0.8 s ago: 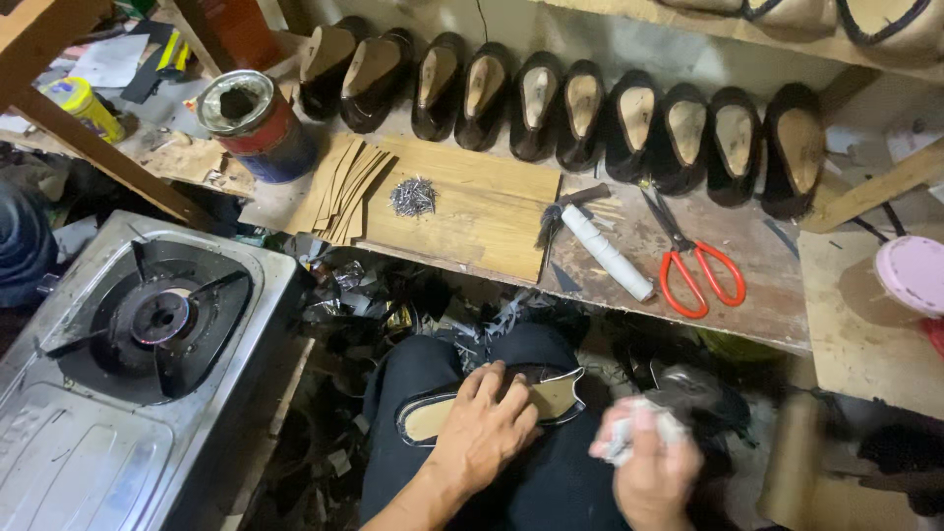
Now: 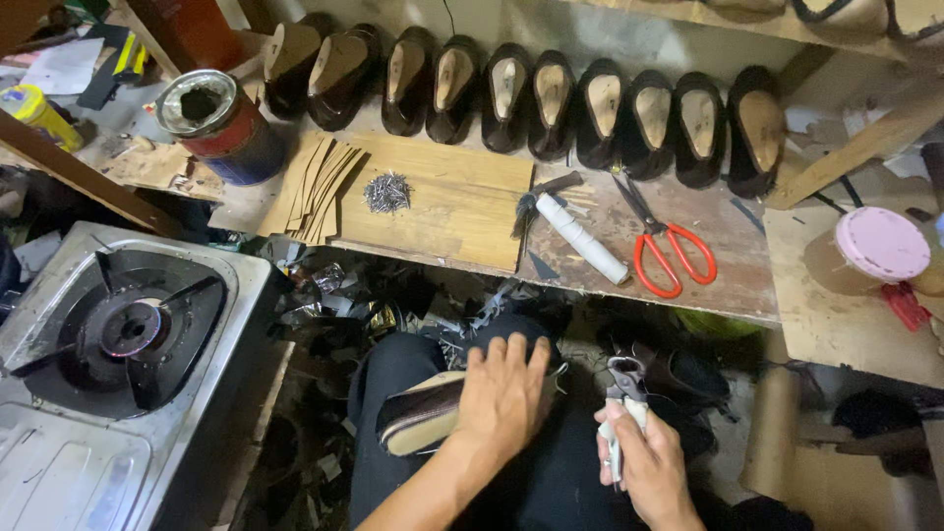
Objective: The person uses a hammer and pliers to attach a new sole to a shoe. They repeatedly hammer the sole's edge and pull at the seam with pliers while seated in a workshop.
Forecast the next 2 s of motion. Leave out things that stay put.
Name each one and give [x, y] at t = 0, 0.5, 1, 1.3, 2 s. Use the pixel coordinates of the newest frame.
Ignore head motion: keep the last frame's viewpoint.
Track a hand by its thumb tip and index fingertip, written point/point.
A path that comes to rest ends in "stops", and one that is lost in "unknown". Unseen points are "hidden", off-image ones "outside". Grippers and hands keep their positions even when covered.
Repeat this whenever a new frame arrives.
dark brown shoe on a last: [450, 406] [484, 361] [480, 364] [498, 379] [475, 370]
pliers with white-wrapped handles: [624, 413] [517, 453] [482, 466] [507, 476] [473, 441]
left hand: [535, 388]/[531, 361] [435, 407]/[419, 366] [438, 447]/[428, 416] [440, 465]/[449, 435] [421, 431]/[419, 397]
right hand: [617, 413]/[599, 423] [514, 460]/[501, 448] [485, 471]/[474, 465] [507, 491]/[489, 443] [463, 439]/[467, 423]

